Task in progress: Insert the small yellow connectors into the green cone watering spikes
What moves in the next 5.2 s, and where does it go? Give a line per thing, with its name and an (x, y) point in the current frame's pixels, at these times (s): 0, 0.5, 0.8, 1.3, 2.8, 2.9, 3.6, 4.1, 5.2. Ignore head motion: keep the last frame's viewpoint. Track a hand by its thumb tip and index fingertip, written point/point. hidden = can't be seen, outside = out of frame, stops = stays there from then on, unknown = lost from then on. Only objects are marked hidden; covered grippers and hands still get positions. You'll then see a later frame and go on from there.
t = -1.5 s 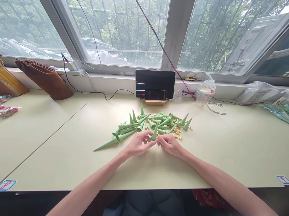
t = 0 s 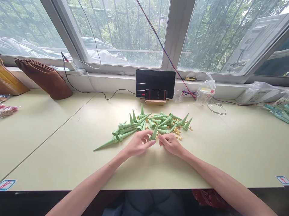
right hand: (158, 135)/(163, 148) (157, 137)/(159, 143) (157, 136)/(160, 145) (158, 135)/(160, 145) (157, 139)/(164, 146) (157, 139)/(165, 145) (157, 139)/(165, 145) (157, 139)/(165, 146) (156, 141)/(164, 145)

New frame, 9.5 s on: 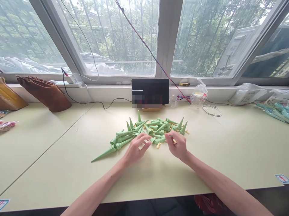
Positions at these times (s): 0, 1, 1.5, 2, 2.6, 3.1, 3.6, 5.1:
green cone watering spike: (151, 139) (151, 139) (151, 139) (151, 139) (151, 139) (151, 147) (152, 147) (152, 142)
left hand: (150, 142)/(152, 140) (150, 141)/(151, 144) (150, 142)/(151, 146) (150, 142)/(152, 145) (153, 145)/(155, 140) (152, 148)/(156, 145) (153, 149)/(155, 146) (152, 145)/(153, 137)
right hand: (167, 135)/(167, 141) (183, 120)/(187, 128) (183, 122)/(184, 127) (174, 126)/(176, 134) (163, 135)/(161, 136) (158, 141)/(156, 143) (157, 142)/(151, 139) (162, 141)/(152, 136)

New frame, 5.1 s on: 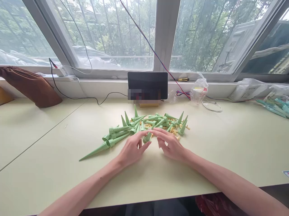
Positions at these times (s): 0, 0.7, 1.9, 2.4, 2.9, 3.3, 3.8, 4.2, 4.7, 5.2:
green cone watering spike: (148, 136) (152, 143) (140, 127) (140, 126) (139, 127) (140, 127) (143, 130) stops
small yellow connector: hidden hidden (146, 137) (145, 138) (145, 143) (146, 143) (151, 135) (152, 136) (153, 136) (153, 134)
left hand: (149, 142)/(151, 134) (153, 147)/(156, 141) (145, 136)/(144, 132) (145, 135)/(141, 132) (144, 134)/(141, 132) (145, 134)/(142, 132) (147, 138)/(144, 134) (149, 141)/(145, 137) stops
right hand: (161, 138)/(150, 132) (160, 140)/(153, 134) (151, 138)/(149, 140) (148, 142)/(145, 142) (149, 145)/(147, 146) (150, 144)/(149, 146) (153, 136)/(149, 135) (153, 137)/(149, 136) (154, 137)/(149, 136) (153, 136)/(150, 131)

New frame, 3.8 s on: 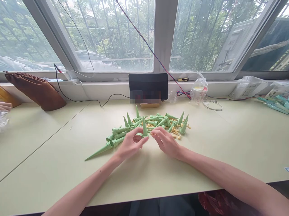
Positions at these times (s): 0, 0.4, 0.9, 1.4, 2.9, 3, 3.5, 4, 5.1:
green cone watering spike: (145, 130) (147, 131) (147, 131) (146, 131) (147, 134) (147, 134) (144, 135) (144, 139) (143, 143)
small yellow connector: (153, 135) (154, 136) (154, 136) (155, 134) (153, 136) (153, 136) (151, 136) (151, 138) (150, 142)
left hand: (149, 138)/(146, 134) (151, 141)/(147, 137) (151, 140)/(148, 138) (150, 140)/(147, 137) (150, 139)/(150, 137) (149, 139)/(150, 135) (151, 139)/(150, 132) (152, 143)/(151, 134) (151, 145)/(152, 144)
right hand: (155, 136)/(150, 135) (154, 137)/(150, 135) (155, 137)/(151, 136) (155, 136)/(152, 131) (155, 137)/(151, 136) (155, 137)/(151, 136) (155, 136)/(151, 136) (155, 138)/(152, 139) (153, 141)/(150, 143)

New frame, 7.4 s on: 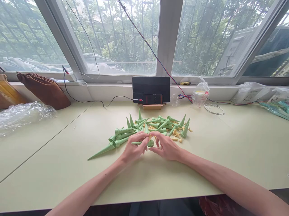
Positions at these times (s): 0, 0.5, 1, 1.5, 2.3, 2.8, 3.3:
green cone watering spike: (145, 143) (145, 143) (148, 138) (150, 135) (151, 136) (151, 136) (153, 137)
small yellow connector: (149, 137) (149, 136) (149, 131) (148, 133) (147, 136) stops
left hand: (149, 138)/(152, 141) (148, 136)/(150, 140) (148, 133)/(151, 129) (147, 136)/(150, 128) (149, 133)/(146, 137) (148, 133)/(147, 137) (148, 133)/(148, 141)
right hand: (151, 148)/(149, 135) (151, 147)/(149, 135) (154, 142)/(151, 132) (160, 139)/(154, 135) (154, 142)/(154, 129) (154, 142)/(150, 133) (153, 142)/(150, 134)

